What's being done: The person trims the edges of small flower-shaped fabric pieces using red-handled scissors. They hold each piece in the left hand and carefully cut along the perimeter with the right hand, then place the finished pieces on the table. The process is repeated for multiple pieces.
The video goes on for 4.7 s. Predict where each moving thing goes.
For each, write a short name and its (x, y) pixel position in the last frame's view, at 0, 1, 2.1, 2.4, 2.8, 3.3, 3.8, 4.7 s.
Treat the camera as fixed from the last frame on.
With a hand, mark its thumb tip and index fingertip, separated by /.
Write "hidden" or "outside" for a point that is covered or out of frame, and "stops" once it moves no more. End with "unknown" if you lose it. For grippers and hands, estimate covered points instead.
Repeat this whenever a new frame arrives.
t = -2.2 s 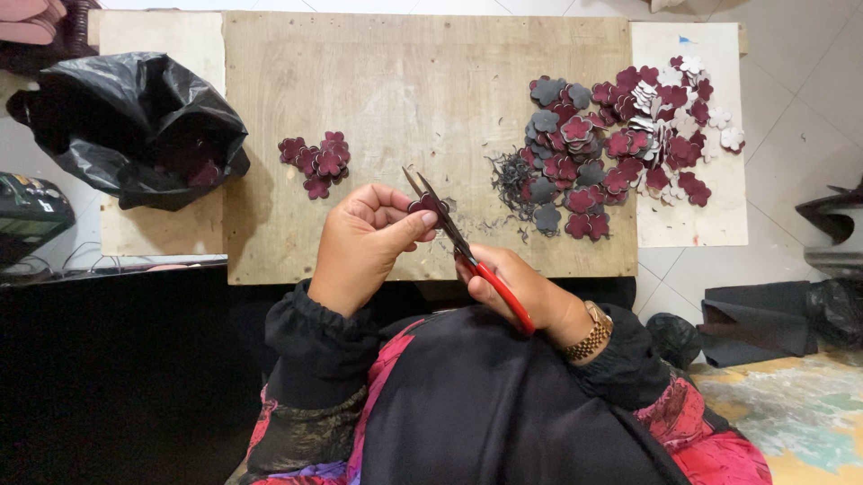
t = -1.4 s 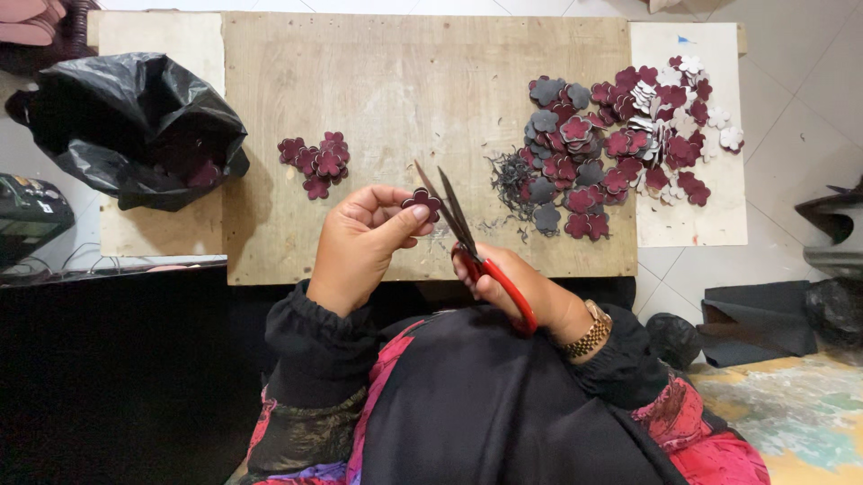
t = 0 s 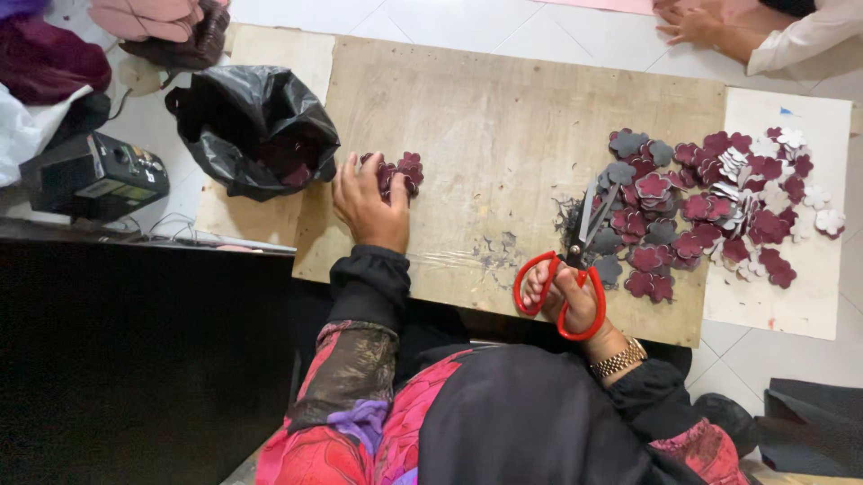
red-handled scissors: (574, 256) (590, 266) (665, 275) (664, 275) (664, 273) (671, 271) stops
maroon fabric flower: hidden hidden hidden (570, 171) (494, 210) hidden hidden hidden
pile of dark fabric trimmings: (572, 222) (572, 222) (572, 222) (572, 222) (572, 222) (578, 224) (576, 216) (588, 231)
left hand: (403, 163)/(377, 139) (543, 273)/(529, 200) (610, 171)/(617, 157) (574, 161)/(578, 154) (502, 201)/(494, 191) (559, 218)/(555, 211) (594, 248)/(589, 247) (581, 213)/(579, 204)
right hand: (563, 262)/(537, 274) (596, 270)/(562, 290) (644, 271)/(621, 280) (637, 271)/(618, 281) (639, 271)/(618, 279) (646, 269)/(624, 276) (642, 268)/(625, 278) (640, 265)/(627, 279)

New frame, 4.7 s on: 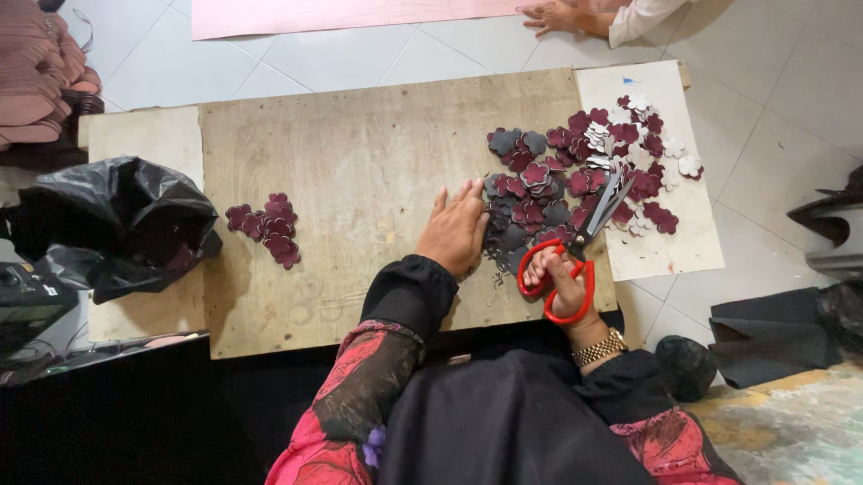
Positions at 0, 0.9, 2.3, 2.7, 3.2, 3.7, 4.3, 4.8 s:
red-handled scissors: (577, 244) (576, 242) (533, 232) (475, 289) (460, 300) (460, 296) stops
maroon fabric flower: hidden (451, 213) (435, 248) (423, 241) stops
left hand: (487, 212)/(485, 203) (455, 195)/(456, 187) (426, 247)/(427, 239) (419, 249)/(418, 237) (417, 255)/(399, 233) (423, 252)/(406, 246) (418, 252)/(405, 245) (414, 251)/(405, 242)
right hand: (549, 245)/(544, 261) (546, 238)/(538, 256) (482, 265)/(493, 271) (449, 331)/(449, 296) (455, 345)/(434, 298) (452, 338)/(442, 309) (459, 333)/(446, 313) (465, 330)/(440, 310)

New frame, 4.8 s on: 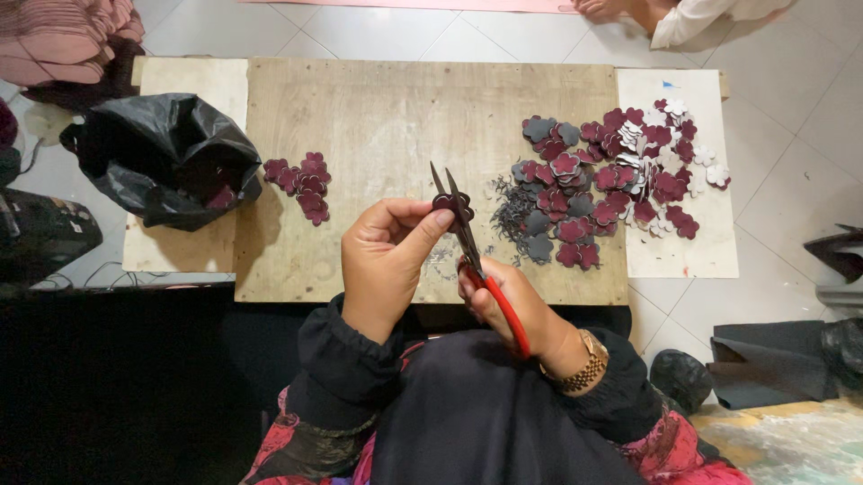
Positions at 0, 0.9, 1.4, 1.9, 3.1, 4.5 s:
maroon fabric flower: (453, 209) (464, 224) (468, 236) (470, 235) (447, 224) (436, 222)
left hand: (442, 220)/(434, 210) (454, 222)/(452, 219) (465, 243)/(461, 244) (464, 237)/(464, 247) (441, 228)/(436, 222) (436, 228)/(425, 219)
right hand: (483, 299)/(457, 282) (493, 303)/(453, 286) (494, 301)/(454, 282) (488, 295)/(464, 284) (481, 292)/(472, 291) (472, 306)/(444, 279)

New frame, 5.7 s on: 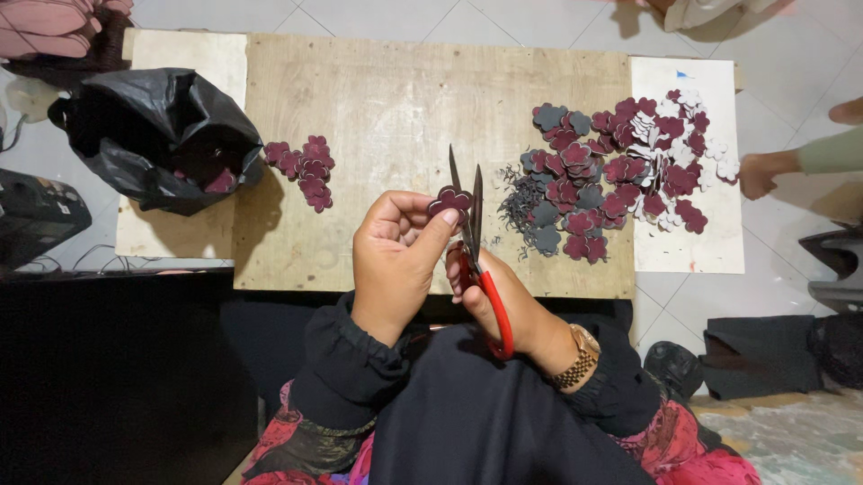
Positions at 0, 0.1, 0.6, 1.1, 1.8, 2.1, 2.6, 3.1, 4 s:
maroon fabric flower: (450, 206) (451, 207) (444, 209) (435, 215) (431, 214) (438, 222) (450, 228) (461, 230) (467, 239)
left hand: (449, 215)/(438, 206) (449, 215)/(436, 208) (439, 217)/(432, 207) (430, 221)/(422, 213) (418, 216)/(412, 209) (427, 227)/(423, 221) (439, 232)/(434, 228) (451, 234)/(449, 227) (463, 242)/(456, 242)
right hand: (474, 296)/(449, 276) (473, 296)/(449, 277) (477, 293)/(456, 285) (475, 301)/(468, 301) (476, 300)/(468, 304) (480, 304)/(457, 298) (489, 305)/(445, 287) (496, 305)/(454, 295) (495, 304)/(457, 292)

